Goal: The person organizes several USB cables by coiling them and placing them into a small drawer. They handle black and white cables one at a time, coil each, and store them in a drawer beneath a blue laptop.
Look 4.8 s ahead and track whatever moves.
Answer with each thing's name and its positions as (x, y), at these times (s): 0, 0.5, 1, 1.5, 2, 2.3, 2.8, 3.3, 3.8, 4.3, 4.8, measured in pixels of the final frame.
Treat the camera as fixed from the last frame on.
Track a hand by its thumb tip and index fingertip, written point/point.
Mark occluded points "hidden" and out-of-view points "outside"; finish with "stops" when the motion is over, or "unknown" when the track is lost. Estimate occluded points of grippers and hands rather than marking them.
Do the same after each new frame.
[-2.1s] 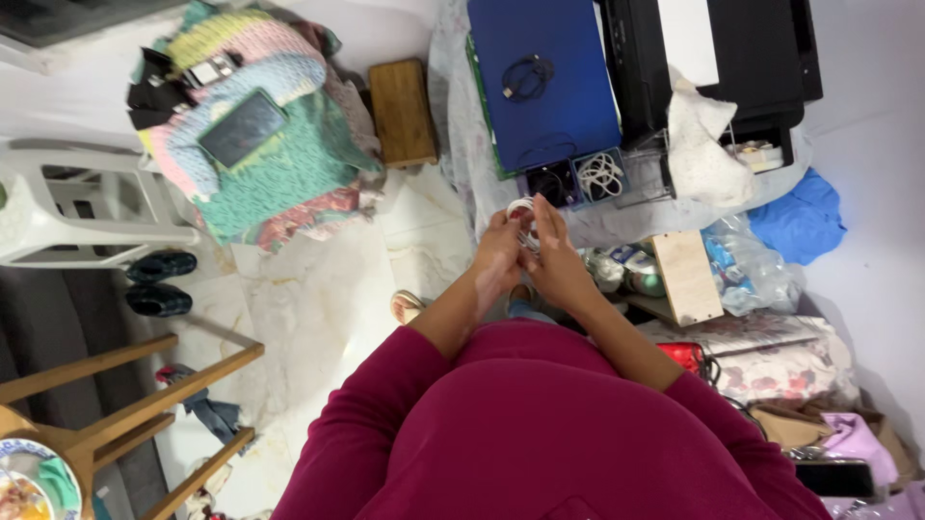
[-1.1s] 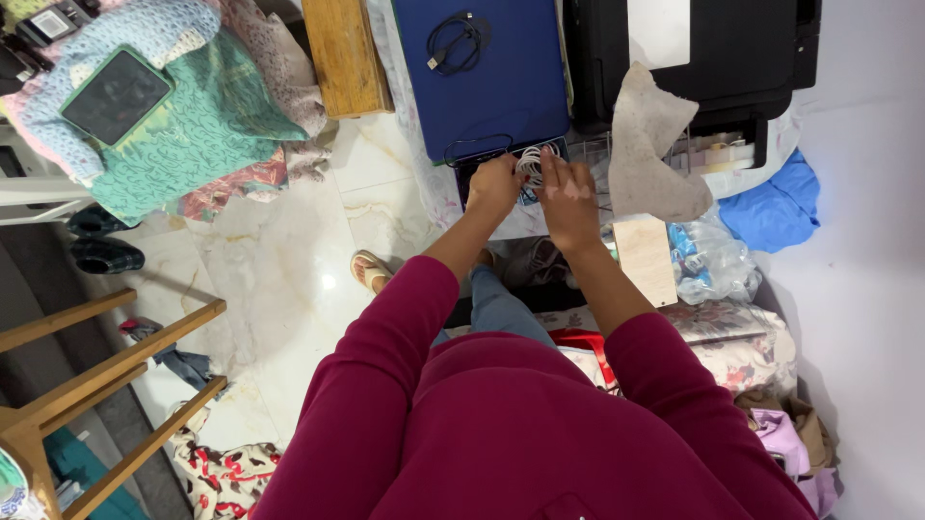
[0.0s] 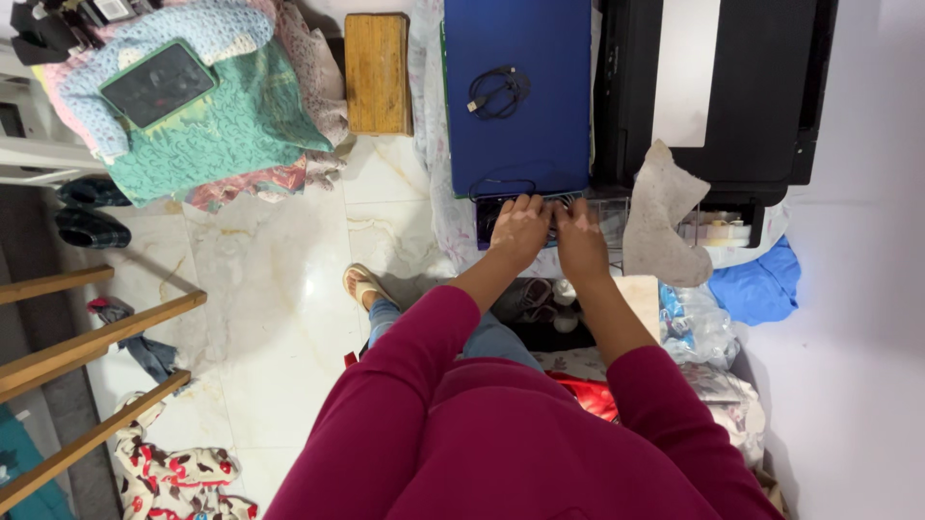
coiled white cable: (559, 211) (550, 223) (568, 235) stops
black USB cable: (497, 92) (497, 92) (497, 92) (501, 94) (476, 167) (504, 206) (441, 264) (222, 397) (195, 376) (170, 356) (156, 372)
off-white and blue cloth: (663, 217) (663, 217) (663, 217) (663, 217) (663, 217) (645, 216) (701, 273) (328, 398) (189, 421) (247, 387) (231, 405)
left hand: (538, 226)/(549, 202) (504, 259)/(504, 227) (466, 221)/(460, 174) (420, 187)/(421, 152) (475, 187)/(471, 185) (505, 230)/(511, 233) (448, 289)/(456, 279) (235, 415)/(233, 408) (177, 429)/(159, 421) (181, 389)/(183, 372) (217, 370)/(220, 354)
right hand: (564, 225)/(556, 202) (542, 242)/(546, 203) (477, 168)/(479, 118) (479, 112)/(481, 97) (470, 172)/(479, 154) (611, 250)/(661, 209) (699, 285)/(731, 257) (330, 396)/(312, 325) (133, 416)/(165, 367) (208, 370)/(214, 333) (178, 393)/(191, 344)

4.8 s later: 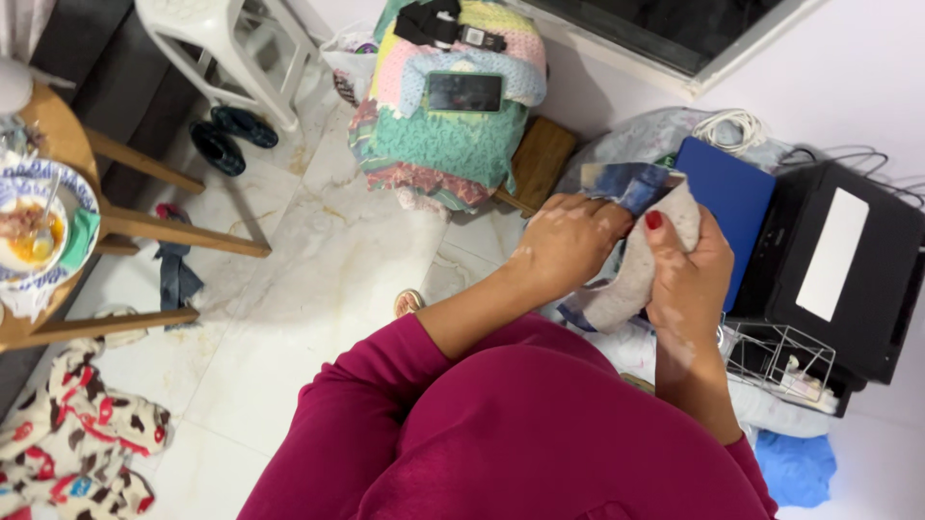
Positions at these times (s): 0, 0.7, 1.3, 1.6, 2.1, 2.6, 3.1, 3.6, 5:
black USB cable: (622, 204) (631, 205) (621, 194) (609, 202) (599, 187) (589, 179) (586, 165) (595, 194) (597, 198)
off-white and blue cloth: (636, 253) (635, 267) (611, 261) (607, 277) (609, 256) (609, 264) (606, 264) (611, 258) (616, 260)
left hand: (614, 232)/(620, 224) (638, 220)/(660, 197) (617, 207)/(640, 178) (610, 197)/(620, 179) (614, 190)/(616, 178) (617, 184)/(644, 183) (596, 168)/(622, 161) (597, 197)/(622, 185) (600, 186)/(619, 185)
right hand: (656, 216)/(661, 197) (636, 223)/(654, 212) (615, 220)/(629, 200) (644, 220)/(636, 192) (609, 221)/(624, 202) (613, 224)/(623, 212) (612, 235)/(624, 218) (614, 235)/(624, 219) (615, 259)/(624, 244)

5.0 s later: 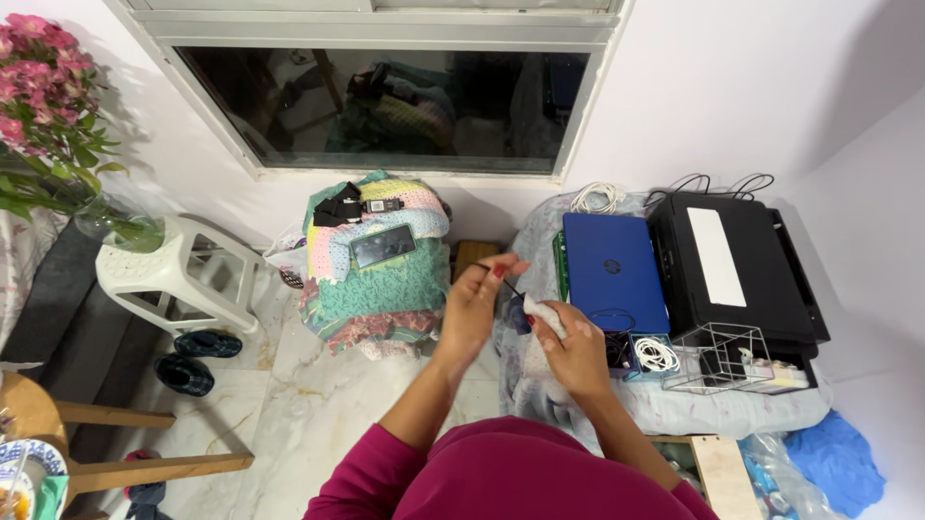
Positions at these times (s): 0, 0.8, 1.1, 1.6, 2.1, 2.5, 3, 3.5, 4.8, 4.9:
black USB cable: (502, 279) (578, 316) (629, 313) (638, 316) (613, 279) (614, 274) (604, 281) (572, 302) (596, 273) (617, 264)
off-white and blue cloth: (539, 321) (623, 368) (680, 355) (696, 347) (722, 319) (739, 345) stops
left hand: (499, 269)/(514, 263) (567, 289)/(585, 299) (624, 295)/(641, 306) (637, 302)/(652, 315) (611, 268)/(627, 278) (621, 265)/(639, 273) (587, 287)/(596, 274) (555, 307)/(559, 297) (546, 292)/(559, 290) (542, 302)/(555, 296)
right hand: (535, 319)/(538, 306) (647, 325)/(662, 306) (719, 329)/(729, 312) (725, 307)/(752, 278) (731, 294)/(785, 262) (627, 309)/(619, 289) (619, 289)/(602, 276) (586, 304)/(570, 282) (624, 268)/(605, 264) (642, 258)/(625, 249)

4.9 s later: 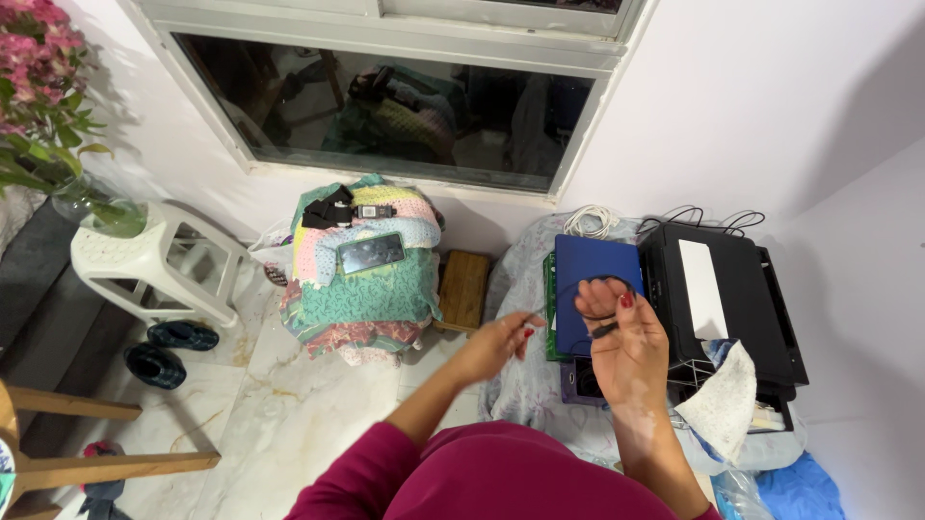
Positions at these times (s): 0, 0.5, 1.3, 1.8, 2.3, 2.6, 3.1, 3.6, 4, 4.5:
black USB cable: (603, 303) (551, 333) (544, 335) (531, 331) (562, 385) (585, 385) (584, 371) (583, 361) (582, 366) (586, 372)
left hand: (524, 333)/(538, 327) (536, 344)/(528, 332) (526, 324)/(528, 332) (516, 316)/(521, 323) (551, 374)/(551, 374) (576, 385)/(574, 380) (577, 366)/(575, 362) (561, 378)/(573, 376) (561, 376)/(568, 377) (573, 387)/(573, 385)
right hand: (629, 303)/(612, 291) (552, 341)/(546, 329) (556, 333)/(540, 326) (553, 342)/(538, 325) (570, 393)/(565, 388) (596, 392)/(594, 387) (597, 377)/(598, 371) (607, 347)/(609, 328) (604, 376)/(597, 369) (594, 379)/(598, 376)

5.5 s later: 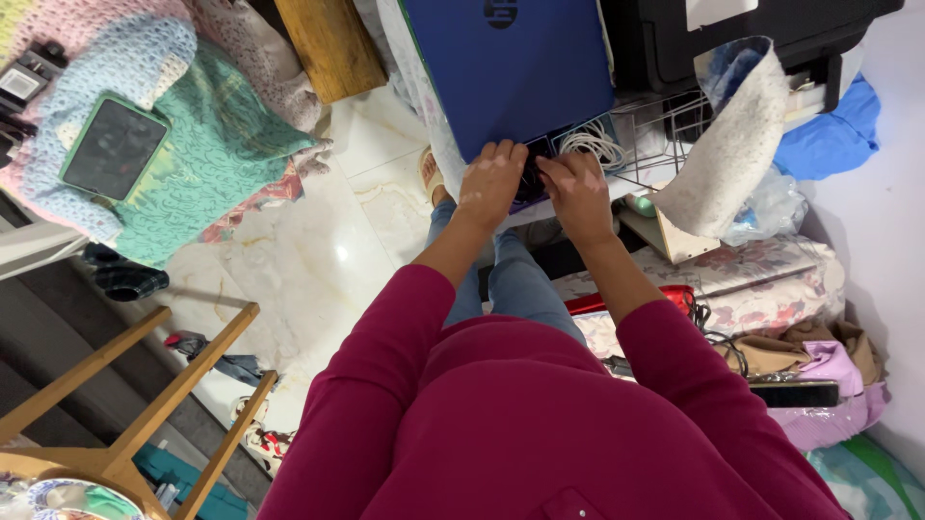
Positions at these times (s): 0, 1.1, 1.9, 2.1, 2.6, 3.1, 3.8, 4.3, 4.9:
black USB cable: (532, 176) (521, 169) (502, 197) (505, 234) (517, 281) (493, 350) (486, 417) (499, 366) (577, 349)
small purple plastic drawer: (532, 173) (523, 166) (504, 208) (504, 252) (513, 323) (484, 415) (473, 491) (493, 411) (577, 377)
left hand: (512, 171)/(518, 155) (523, 206)/(518, 187) (486, 199)/(436, 168) (490, 255)/(447, 193) (492, 296)/(474, 223) (454, 344)/(486, 310) (447, 422)/(476, 314) (487, 354)/(489, 322) (582, 210)/(613, 200)
right hand: (545, 179)/(540, 160) (536, 203)/(531, 187) (519, 238)/(509, 223) (533, 286)/(515, 267) (537, 343)/(539, 339) (465, 416)/(567, 399) (480, 466)/(554, 395) (451, 404)/(557, 381) (539, 368)/(624, 355)

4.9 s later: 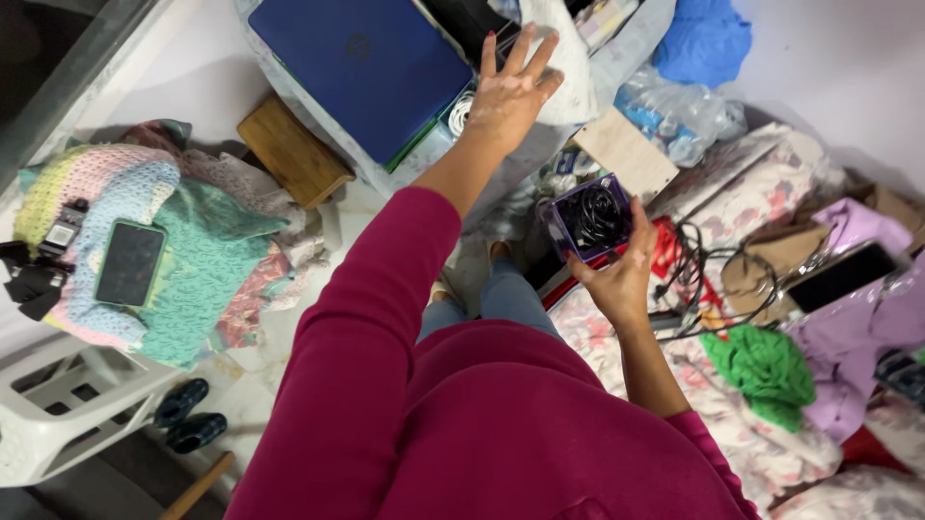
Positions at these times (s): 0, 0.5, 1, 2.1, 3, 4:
coiled white cable: (462, 114) (462, 114) (462, 114) (520, 132) (483, 163) (483, 163)
black USB cable: (594, 218) (619, 176) (619, 174) (610, 218) (597, 220) (576, 188)
off-white and blue cloth: (567, 65) (558, 52) (412, 15) (401, 61) stops
small purple plastic drawer: (591, 222) (616, 179) (616, 178) (607, 220) (594, 222) (574, 190)
small light blue plastic drawer: (458, 118) (458, 118) (458, 118) (517, 136) (480, 167) (480, 167)
left hand: (534, 95)/(557, 74) (558, 90)/(559, 73) (376, 39)/(366, 30) (519, 126)/(531, 111) (526, 145)/(577, 65) (560, 132)/(532, 30)
right hand: (571, 256)/(640, 199) (602, 222)/(660, 148) (600, 219)/(663, 147) (576, 252)/(654, 206) (568, 254)/(642, 208) (551, 219)/(612, 172)

